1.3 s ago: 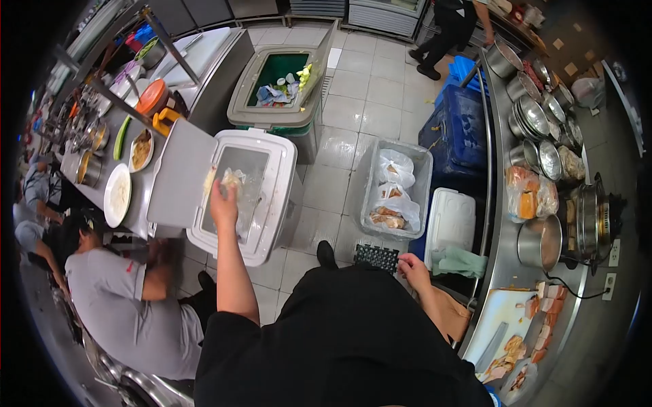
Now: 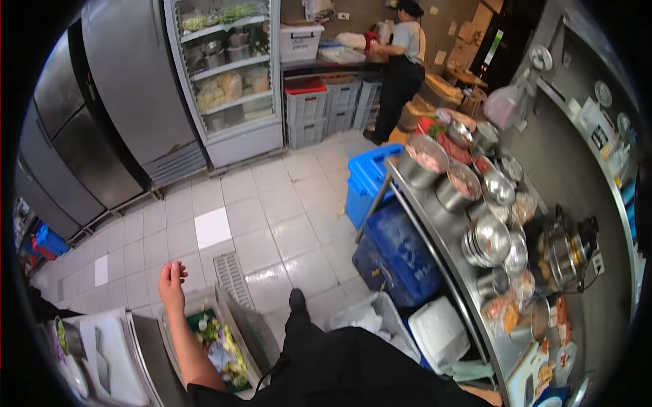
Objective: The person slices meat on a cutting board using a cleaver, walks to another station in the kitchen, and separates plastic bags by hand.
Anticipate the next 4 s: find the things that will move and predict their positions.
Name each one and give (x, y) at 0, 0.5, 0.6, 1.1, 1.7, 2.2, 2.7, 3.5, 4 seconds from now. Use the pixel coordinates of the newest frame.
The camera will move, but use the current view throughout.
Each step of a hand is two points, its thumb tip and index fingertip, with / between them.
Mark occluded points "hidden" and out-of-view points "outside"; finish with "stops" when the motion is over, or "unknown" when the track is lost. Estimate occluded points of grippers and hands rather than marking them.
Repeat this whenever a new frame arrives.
left hand: (174, 261)/(180, 262) (216, 160)/(215, 164) (237, 150)/(235, 153) (297, 124)/(296, 128) (292, 57)/(293, 60) (308, 7)/(307, 9) (311, 7)/(314, 5) (316, 7)/(307, 5) (309, 2)/(306, 1)
right hand: (376, 343)/(378, 344) (362, 266)/(364, 270) (357, 254)/(359, 258) (346, 210)/(348, 212) (327, 94)/(327, 99) (334, 80)/(333, 83) (326, 21)/(325, 20) (325, 10)/(325, 8) (319, 7)/(322, 4)

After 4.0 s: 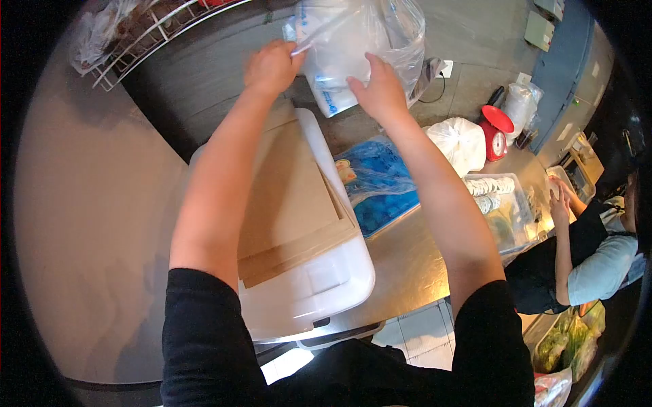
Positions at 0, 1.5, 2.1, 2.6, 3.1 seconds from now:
clear plastic bag: (324, 33) outside outside hidden hidden
left hand: (300, 50)/(286, 45) outside outside unknown
right hand: (350, 78)/(363, 53) outside unknown

